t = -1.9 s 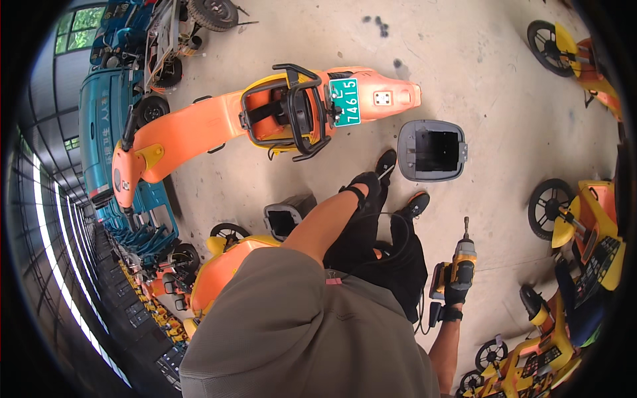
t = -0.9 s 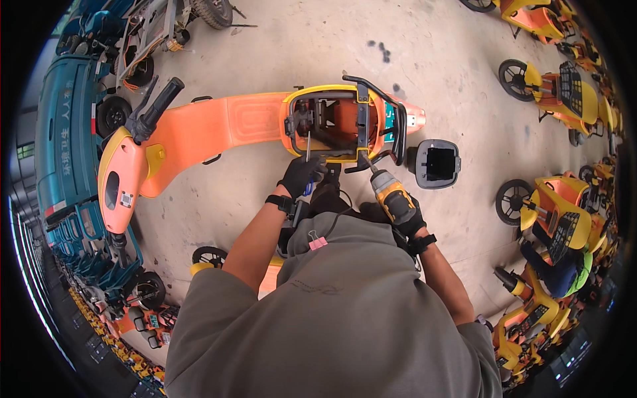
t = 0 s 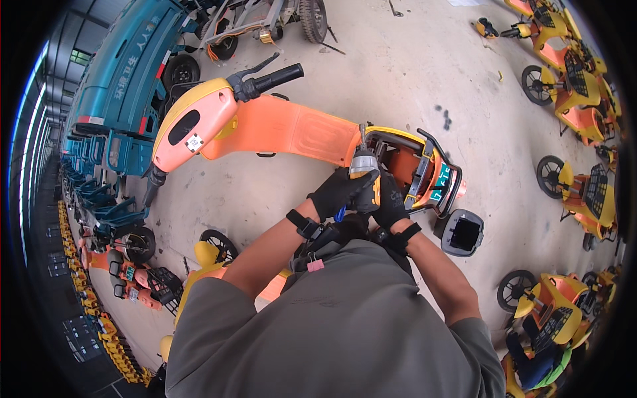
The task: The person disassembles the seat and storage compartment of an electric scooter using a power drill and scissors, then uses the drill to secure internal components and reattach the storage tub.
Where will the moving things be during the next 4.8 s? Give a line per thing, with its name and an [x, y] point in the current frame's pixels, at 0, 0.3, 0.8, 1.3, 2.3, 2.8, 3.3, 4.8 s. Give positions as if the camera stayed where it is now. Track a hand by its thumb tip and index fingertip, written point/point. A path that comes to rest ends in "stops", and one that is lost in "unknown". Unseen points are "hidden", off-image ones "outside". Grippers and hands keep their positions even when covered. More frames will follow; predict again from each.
yellow and black cordless drill: [365, 184] [331, 162] [312, 130] [331, 117] [333, 119] stops
blue-handled scissors: [340, 212] hidden hidden hidden hidden [302, 135] [353, 174] [467, 276]
left hand: [372, 175]/[377, 176] [341, 157]/[339, 160] [318, 146]/[307, 141] [333, 135]/[317, 127] [329, 135]/[325, 135] [310, 129]/[306, 137] [362, 167]/[361, 172] [489, 207]/[484, 192]
right hand: [364, 195]/[377, 163] [342, 178]/[345, 146] [320, 157]/[323, 134] [372, 215]/[382, 208] [373, 223]/[388, 214] [373, 222]/[387, 213] [364, 181]/[365, 174] [465, 278]/[457, 271]

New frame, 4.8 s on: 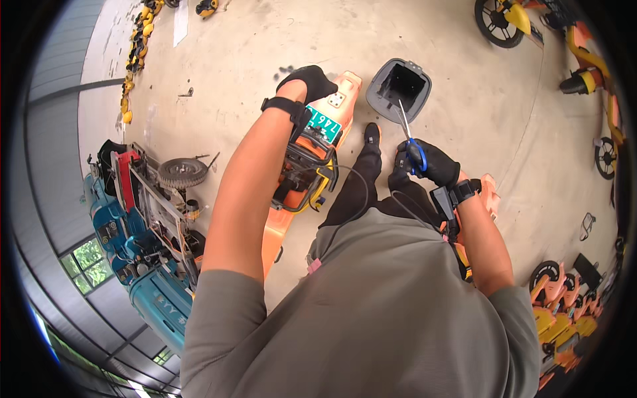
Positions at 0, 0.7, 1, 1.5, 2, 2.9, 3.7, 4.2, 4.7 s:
blue-handled scissors: [412, 142] [413, 181] [399, 175] [344, 158] [329, 155] [323, 153] [453, 172] [461, 162] [458, 157]
small black lock module: hidden hidden hidden [316, 135] [322, 129] [320, 132] [351, 130] [409, 177] hidden
left hand: [333, 93]/[319, 92] [316, 142]/[309, 139] [313, 136]/[311, 135] [320, 133]/[319, 131] [324, 133]/[324, 130] [325, 135]/[324, 131] [357, 113]/[366, 119] [421, 164]/[418, 170] [514, 216]/[511, 197]
right hand: [409, 150]/[401, 153] [408, 186]/[405, 184] [393, 183]/[395, 180] [355, 165]/[354, 165] [332, 158]/[333, 159] [326, 156]/[329, 158] [445, 176]/[451, 184] [450, 158]/[455, 162] [454, 155]/[458, 161]

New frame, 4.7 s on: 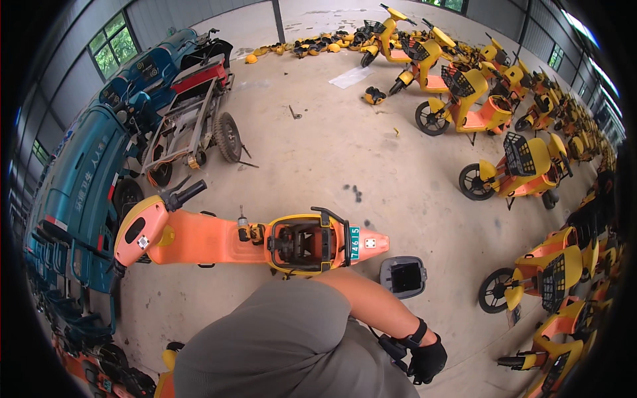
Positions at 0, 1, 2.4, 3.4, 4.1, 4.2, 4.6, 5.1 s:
yellow and black cordless drill: [250, 232] [250, 232] [250, 232] [250, 232] [252, 226] [252, 226] [236, 237] [272, 263]
blue-handled scissors: [398, 343] [400, 334] [328, 285] [232, 242] [241, 230] [240, 229] [219, 238] [237, 250]
left hand: [439, 374]/[441, 365] [294, 276]/[291, 273] [338, 285]/[341, 287] [244, 243]/[225, 240] [252, 238]/[245, 231] [251, 238]/[245, 231] [233, 250]/[228, 241] [257, 268]/[259, 254]
right hand: [396, 340]/[394, 346] [397, 333]/[398, 335] [330, 295]/[335, 281] [340, 308]/[343, 303] [315, 335]/[322, 334] [314, 333]/[322, 332] [305, 294]/[309, 288] [262, 270]/[270, 254]

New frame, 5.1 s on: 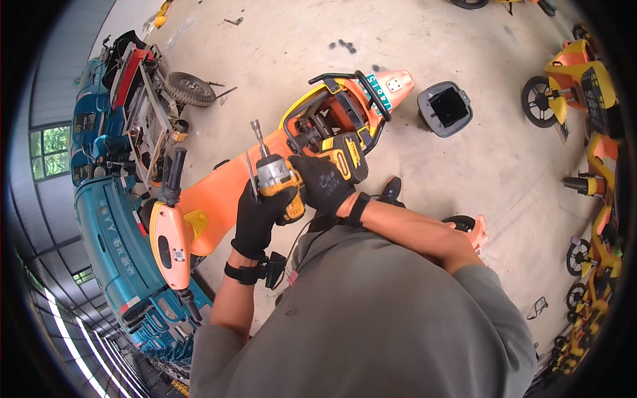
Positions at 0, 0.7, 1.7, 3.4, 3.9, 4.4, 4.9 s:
yellow and black cordless drill: [299, 174] [494, 158] [458, 161] [390, 147] [388, 151] stops
blue-handled scissors: [254, 187] [337, 156] [376, 173] [286, 209] [298, 186] [307, 173] [315, 155]
left hand: [288, 190]/[281, 172] [369, 143]/[383, 114] [384, 187]/[385, 161] [293, 208]/[295, 214] [304, 185]/[305, 192] [311, 174]/[314, 177] [322, 156]/[326, 160]
right hand: [297, 185]/[293, 161] [491, 156]/[484, 80] [451, 155]/[445, 155] [383, 162]/[387, 164] [376, 167]/[379, 161] [375, 166]/[378, 168] [378, 168]/[380, 170]

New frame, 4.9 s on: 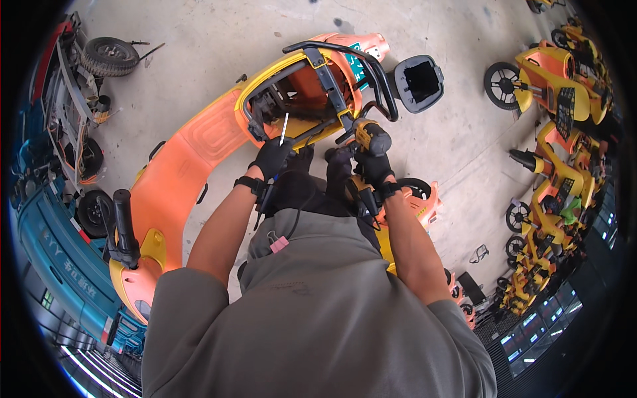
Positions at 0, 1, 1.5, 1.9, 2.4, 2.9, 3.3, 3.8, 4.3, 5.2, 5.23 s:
yellow and black cordless drill: [370, 140] [403, 181] [411, 179] [426, 174] [422, 176] [433, 188] [423, 181] [366, 146] [362, 139] [368, 147] [368, 147]
blue-handled scissors: [282, 140] [338, 110] hidden hidden hidden [427, 107] [347, 138] [265, 188] [262, 168] [290, 149] [291, 148]
left hand: [291, 142]/[294, 145] [344, 112]/[334, 106] [337, 108]/[327, 100] [337, 111]/[326, 105] [337, 155]/[331, 144] [430, 119]/[426, 116] [348, 150]/[343, 147] [274, 191]/[275, 191] [266, 174]/[269, 170] [298, 155]/[298, 153] [299, 154]/[299, 152]
right hand: [355, 155]/[357, 156] [389, 188]/[391, 182] [400, 186]/[403, 183] [416, 182]/[419, 179] [410, 183]/[411, 182] [420, 189]/[421, 186] [411, 188]/[410, 190] [363, 162]/[364, 155] [350, 156]/[353, 155] [356, 162]/[360, 163] [356, 162]/[360, 162]

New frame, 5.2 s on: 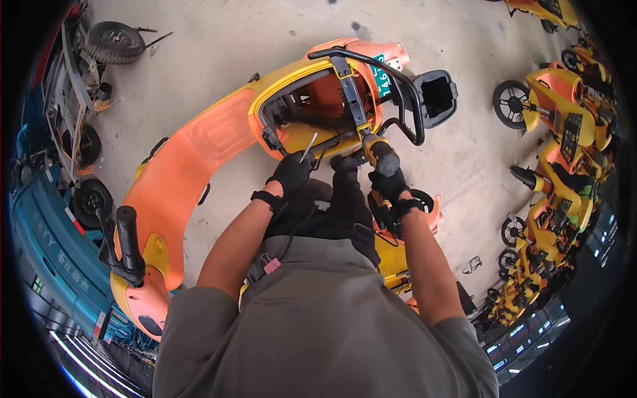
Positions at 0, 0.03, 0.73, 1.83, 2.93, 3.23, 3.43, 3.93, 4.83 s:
yellow and black cordless drill: [382, 160] [382, 160] [381, 160] [413, 201] [389, 151] [381, 105] [380, 103] [377, 102] [363, 106]
blue-handled scissors: [304, 157] [304, 157] [324, 142] [356, 137] [278, 125] [242, 122] [257, 113] [268, 110] [266, 103]
left hand: [311, 165]/[311, 161] [313, 164]/[313, 161] [332, 143]/[334, 147] [364, 141]/[358, 131] [293, 131]/[296, 128] [249, 122]/[251, 116] [259, 115]/[257, 105] [269, 112]/[263, 99] [272, 106]/[266, 98]
right hand: [369, 175]/[373, 176] [369, 175]/[373, 175] [370, 175]/[373, 174] [400, 212]/[404, 206] [385, 166]/[383, 153] [365, 126]/[367, 127] [363, 122]/[365, 125] [357, 121]/[359, 121] [341, 114]/[347, 91]

